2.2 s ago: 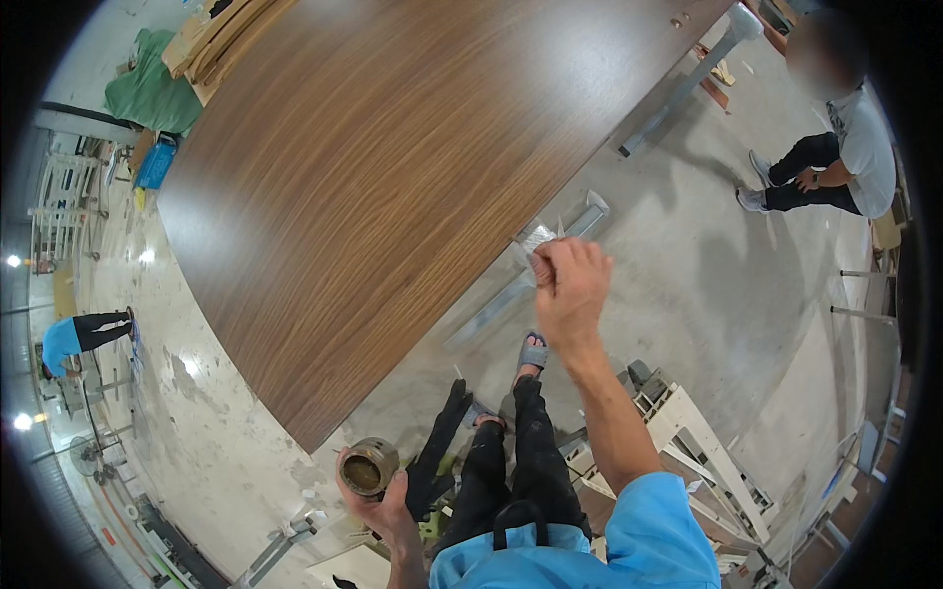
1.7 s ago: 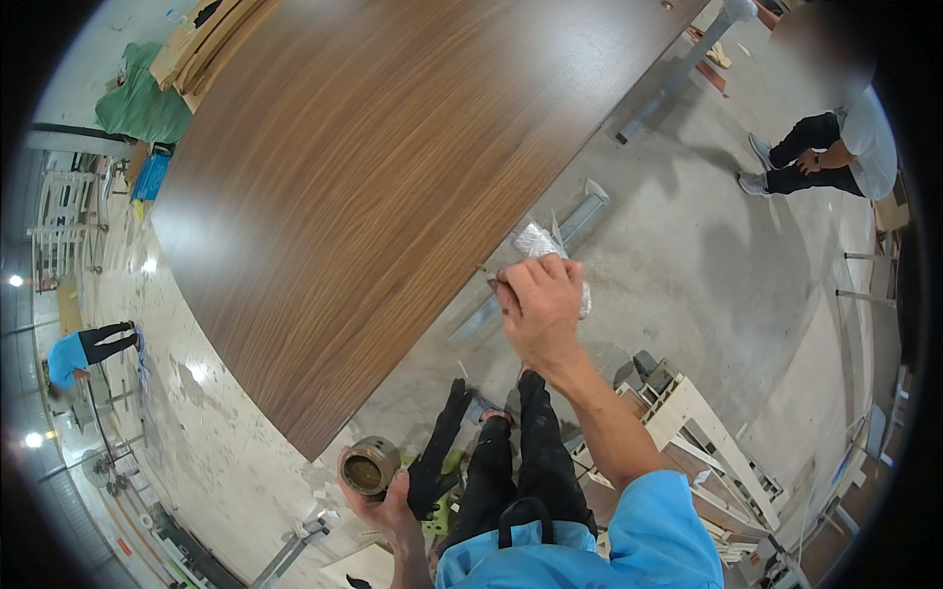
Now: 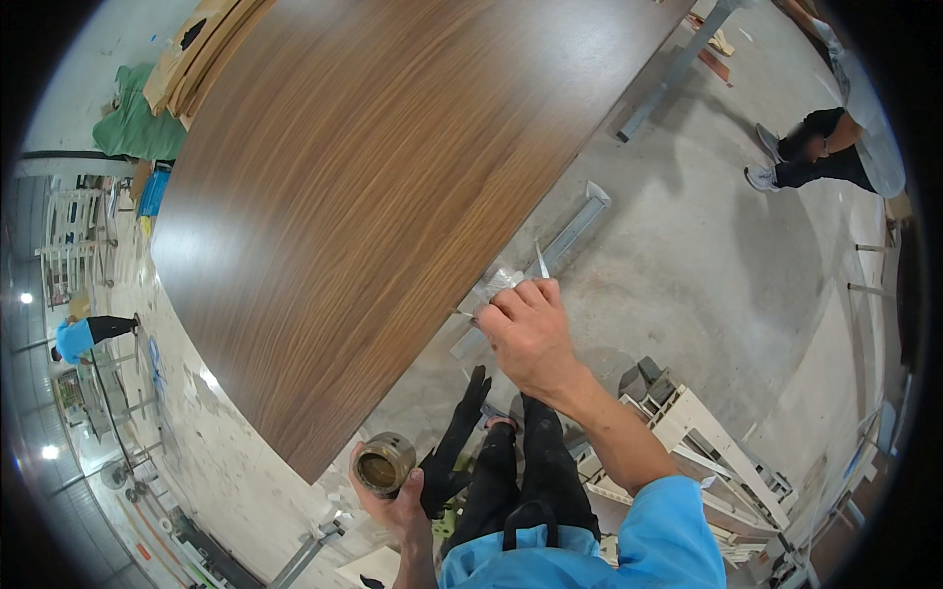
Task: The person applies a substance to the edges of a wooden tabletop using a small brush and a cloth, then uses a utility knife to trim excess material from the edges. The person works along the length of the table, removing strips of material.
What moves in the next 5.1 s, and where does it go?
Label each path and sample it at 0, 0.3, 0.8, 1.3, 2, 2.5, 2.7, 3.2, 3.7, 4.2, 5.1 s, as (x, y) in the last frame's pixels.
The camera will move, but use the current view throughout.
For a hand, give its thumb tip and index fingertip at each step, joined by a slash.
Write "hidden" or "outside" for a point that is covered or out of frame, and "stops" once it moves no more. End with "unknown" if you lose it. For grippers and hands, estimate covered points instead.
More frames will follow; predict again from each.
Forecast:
glass jar of brown stain: (385, 464) (384, 454) (403, 443) (408, 435) (420, 426) (413, 434) (415, 436) (466, 452) (485, 454) (415, 526) (321, 525)
small brush: (467, 314) (549, 194) (526, 236) (554, 202) (541, 211) (529, 230) (523, 254) (540, 204) (555, 157) (348, 435) (352, 511)
black cloth: (454, 442) (455, 433) (478, 414) (482, 409) (489, 407) (483, 409) (482, 409) (461, 386) (546, 226) (365, 398) (347, 516)
left hand: (415, 469)/(360, 446) (418, 461)/(358, 434) (438, 450)/(374, 421) (446, 443)/(378, 416) (460, 434)/(386, 406) (455, 441)/(386, 414) (454, 444)/(386, 417) (522, 465)/(417, 432) (533, 479)/(434, 437) (456, 543)/(377, 511) (335, 528)/(299, 510)
right hand: (497, 321)/(492, 317) (556, 224)/(554, 215) (536, 232)/(549, 228) (555, 206)/(564, 204) (551, 217)/(569, 216) (531, 251)/(546, 253) (531, 247)/(544, 248) (498, 459)/(472, 449) (565, 190)/(570, 196) (359, 437)/(355, 434) (351, 518)/(363, 519)

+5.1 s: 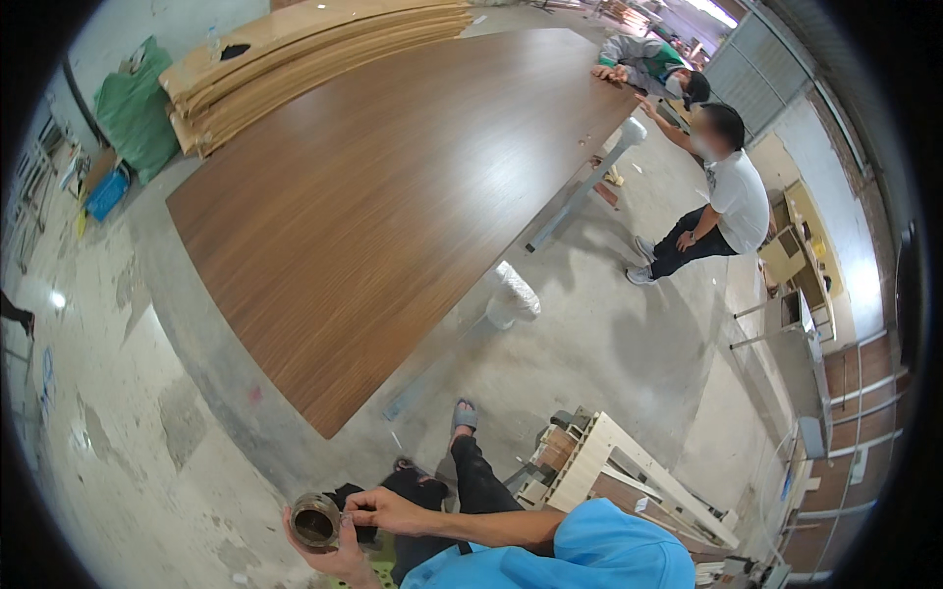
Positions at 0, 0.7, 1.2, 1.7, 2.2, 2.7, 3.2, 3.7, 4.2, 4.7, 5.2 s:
glass jar of brown stain: (315, 521) (312, 529) (323, 535) (326, 534) stops
small brush: (343, 512) (352, 470) (359, 439) (353, 438) (351, 439) (351, 440) (348, 441) (351, 440) (347, 445) (364, 432) (357, 442)
left hand: (339, 517)/(283, 508) (335, 521)/(289, 523) (346, 527)/(300, 533) (351, 528)/(305, 533) stops
right hand: (344, 519)/(355, 523) (375, 479)/(370, 474) (362, 444)/(364, 440) (357, 445)/(361, 445) (355, 446)/(361, 449) (357, 448)/(364, 448) (352, 446)/(357, 457) (355, 446)/(361, 456) (352, 453)/(359, 459) (362, 441)/(365, 439) (351, 449)/(352, 447)

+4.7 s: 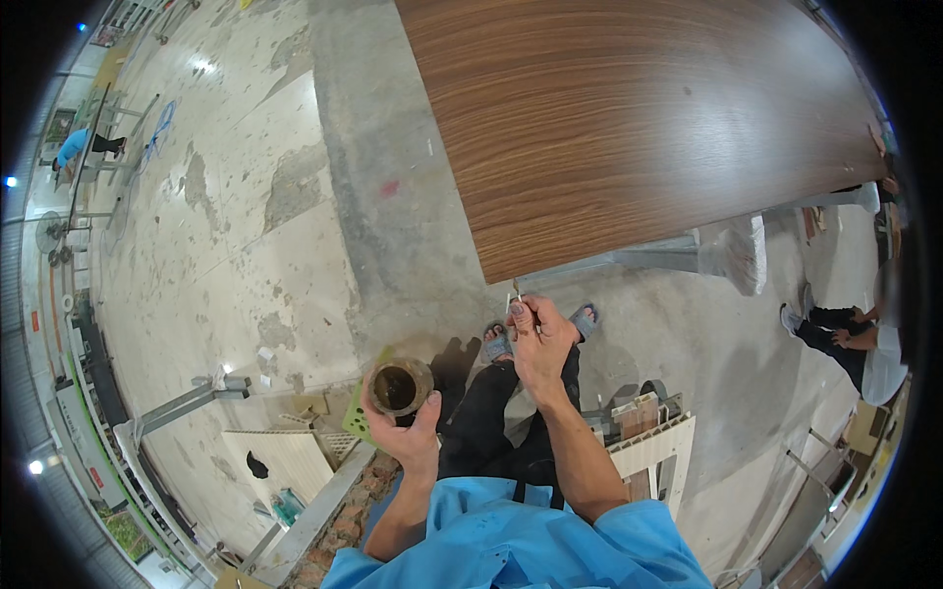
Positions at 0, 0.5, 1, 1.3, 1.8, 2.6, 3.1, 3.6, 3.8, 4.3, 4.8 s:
glass jar of brown stain: (399, 386) (401, 387) (403, 389) (448, 387) (508, 416) (489, 403) (424, 380) (439, 374) stops
small brush: (517, 292) (501, 298) (499, 308) (571, 361) (503, 447) (508, 436) (528, 293) (520, 292) (529, 293) (538, 287) (497, 306)
black cloth: (452, 371) (452, 369) (451, 368) (446, 428) (485, 444) (452, 395) (466, 374) (457, 345) (465, 345) (467, 347) (489, 364)
right hand: (509, 302)/(511, 299) (488, 303)/(490, 300) (499, 324)/(498, 325) (567, 376)/(566, 373) (528, 459)/(518, 455) (536, 450)/(533, 446) (535, 317)/(535, 308) (529, 313)/(531, 305) (535, 315)/(535, 308) (539, 311)/(540, 302) (509, 328)/(511, 316)

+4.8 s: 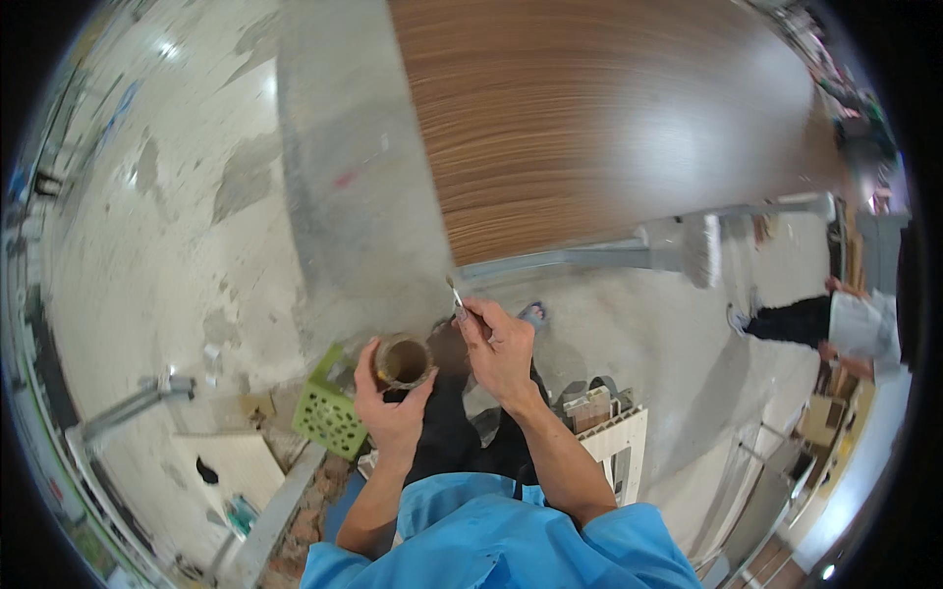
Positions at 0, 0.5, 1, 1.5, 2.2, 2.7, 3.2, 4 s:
glass jar of brown stain: (402, 362) (558, 329) (680, 286) (712, 268) (706, 264) stops
small brush: (455, 294) (724, 262) (744, 217) stops
black cloth: (448, 353) (566, 390) (691, 290) (720, 268) (714, 259) stops
left hand: (432, 373)/(374, 340) (582, 350)/(541, 293) (684, 316)/(674, 251) (713, 298)/(711, 239) (706, 292)/(706, 235) (705, 292)/(704, 232) (710, 289)/(708, 228) (707, 291)/(711, 229)
right hand: (468, 317)/(470, 305) (717, 277)/(723, 271) (742, 230)/(745, 225) (738, 223)/(742, 217) (736, 224)/(743, 220) (747, 224)/(752, 216) (752, 217)/(757, 217) (744, 214)/(745, 214)

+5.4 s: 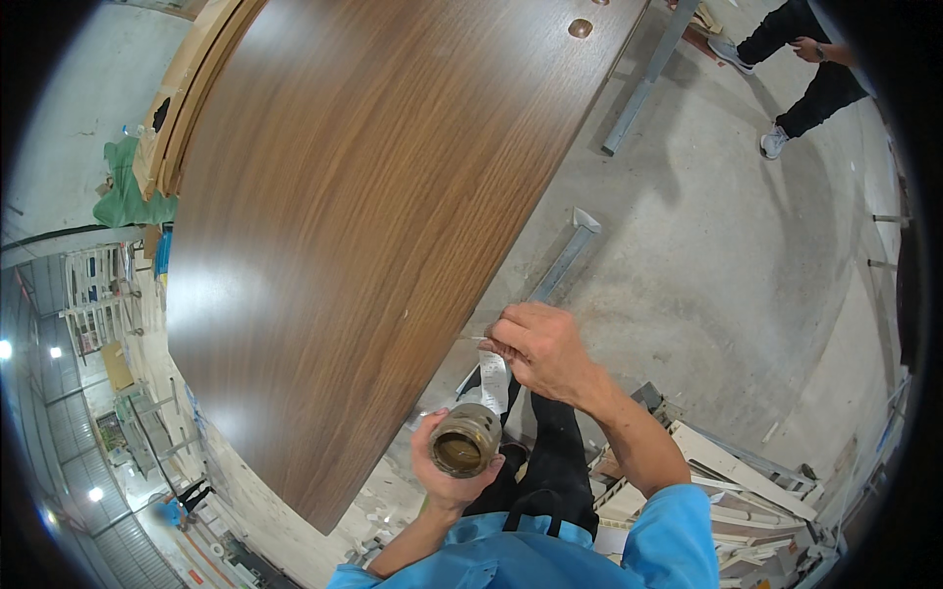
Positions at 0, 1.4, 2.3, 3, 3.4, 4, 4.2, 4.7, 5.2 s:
glass jar of brown stain: (466, 440) (470, 447) (505, 430) (480, 420) (472, 440) (473, 489) (460, 504) (396, 561) (368, 587)
small brush: (477, 337) (526, 265) hidden (633, 151) (507, 215) (600, 73) (581, 80) (360, 464) (335, 531)
black cloth: (474, 383) (466, 387) (445, 414) (545, 291) (537, 203) (566, 177) (566, 166) (399, 447) (351, 511)
left hand: (503, 455)/(437, 415) (511, 464)/(441, 422) (547, 455)/(468, 400) (532, 439)/(439, 394) (521, 456)/(437, 409) (531, 501)/(437, 456) (513, 517)/(424, 475) (438, 568)/(363, 544) outside/(347, 579)
right hand: (491, 336)/(509, 331) (510, 304)/(529, 297) (504, 416)/(509, 371) (618, 179)/(611, 173) (520, 259)/(510, 241) (588, 114)/(589, 96) (575, 129)/(576, 110) (376, 480)/(366, 478) (351, 541)/(345, 539)

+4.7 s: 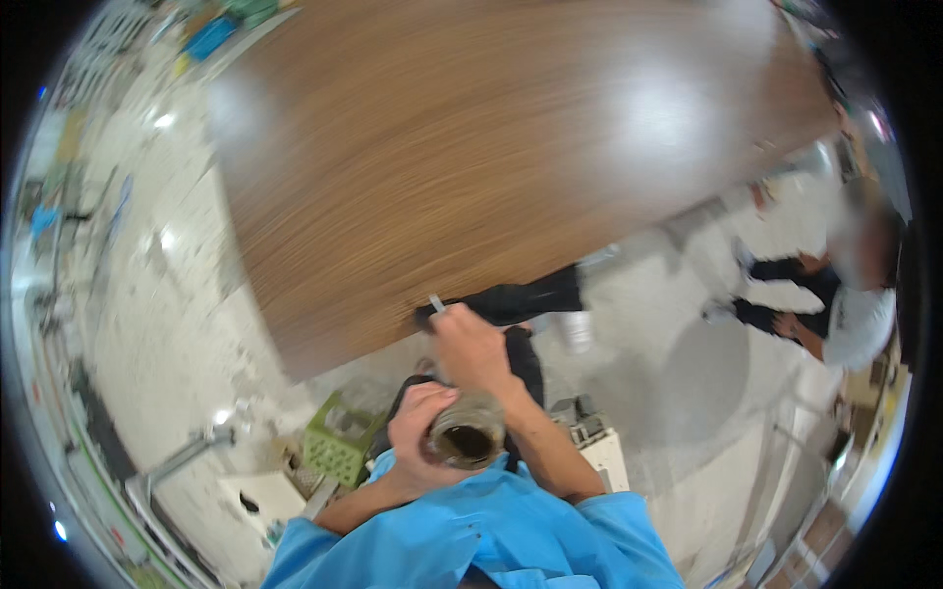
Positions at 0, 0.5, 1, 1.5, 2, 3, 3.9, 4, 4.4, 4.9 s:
glass jar of brown stain: (466, 431) (306, 481) (279, 471) (301, 441) (558, 432) (555, 376) (242, 507) (224, 504) (179, 484) (121, 389)
small brush: (436, 305) (271, 393) (306, 450) (368, 413) hidden hidden hidden hidden hidden hidden
black cloth: (508, 302) (320, 373) (313, 479) (348, 464) (617, 399) (617, 377) (313, 472) (286, 488) (206, 472) (150, 387)
left hand: (500, 452)/(448, 395) (336, 492)/(280, 462) (301, 475)/(258, 456) (334, 459)/(268, 411) (603, 469)/(529, 371) (611, 398)/(511, 327) (264, 503)/(224, 490) (239, 504)/(210, 492) (189, 484)/(170, 478) (124, 380)/(120, 386)
right hand: (440, 333)/(439, 323) (285, 414)/(280, 408) (307, 473)/(313, 466) (379, 443)/(367, 436) (663, 283)/(675, 232) (595, 286)/(597, 243) (412, 300)/(425, 250) (330, 419)/(310, 388) unknown

